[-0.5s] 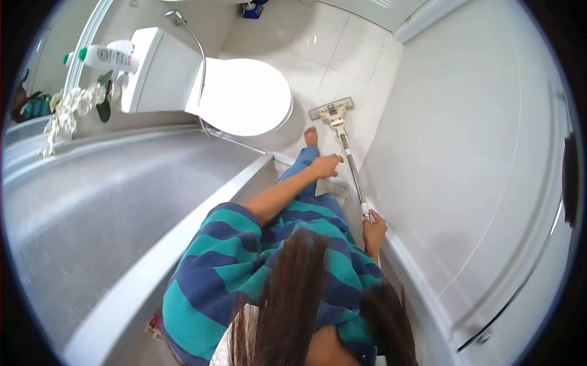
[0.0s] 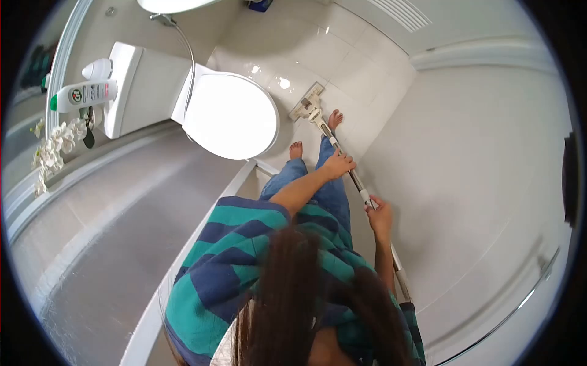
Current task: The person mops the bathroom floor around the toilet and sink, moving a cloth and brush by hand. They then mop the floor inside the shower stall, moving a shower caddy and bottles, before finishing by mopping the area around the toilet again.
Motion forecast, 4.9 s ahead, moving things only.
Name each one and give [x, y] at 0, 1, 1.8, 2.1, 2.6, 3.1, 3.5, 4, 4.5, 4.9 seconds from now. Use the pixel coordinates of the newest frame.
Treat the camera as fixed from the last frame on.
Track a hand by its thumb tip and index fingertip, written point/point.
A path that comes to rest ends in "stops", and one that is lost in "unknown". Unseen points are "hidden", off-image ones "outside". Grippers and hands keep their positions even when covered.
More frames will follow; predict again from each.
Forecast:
flat mop with metal handle: [349, 167] [339, 135] [301, 76] [324, 96] [287, 87] [308, 100] [291, 80] [293, 88] [307, 77] [372, 101]
left hand: [345, 171]/[350, 167] [353, 153]/[352, 152] [288, 75]/[291, 69] [333, 105]/[333, 104] [274, 80]/[276, 77] [299, 95]/[301, 91] [283, 80]/[285, 74] [288, 90]/[289, 85] [301, 77]/[300, 71] [394, 119]/[394, 119]
right hand: [366, 208]/[371, 198] [426, 248]/[434, 236] [372, 118]/[365, 96] [426, 182]/[421, 156] [339, 126]/[333, 104] [402, 198]/[398, 170] [363, 141]/[352, 117] [365, 159]/[353, 134] [396, 145]/[389, 125] [459, 165]/[455, 153]

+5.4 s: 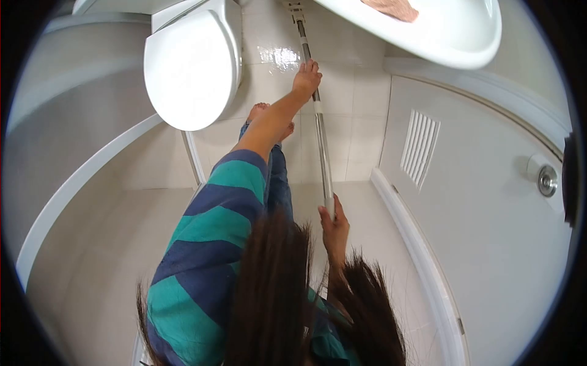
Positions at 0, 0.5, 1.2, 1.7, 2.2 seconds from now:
flat mop with metal handle: [318, 110] [345, 177] [326, 179] [294, 133] [266, 137]
left hand: [313, 80]/[316, 74] [343, 168]/[341, 167] [324, 184]/[324, 182] [289, 117]/[294, 110] [249, 107]/[244, 85]
right hand: [322, 208]/[333, 196] [334, 268]/[341, 259] [329, 293]/[338, 282] [309, 250]/[321, 234] [274, 246]/[287, 230]

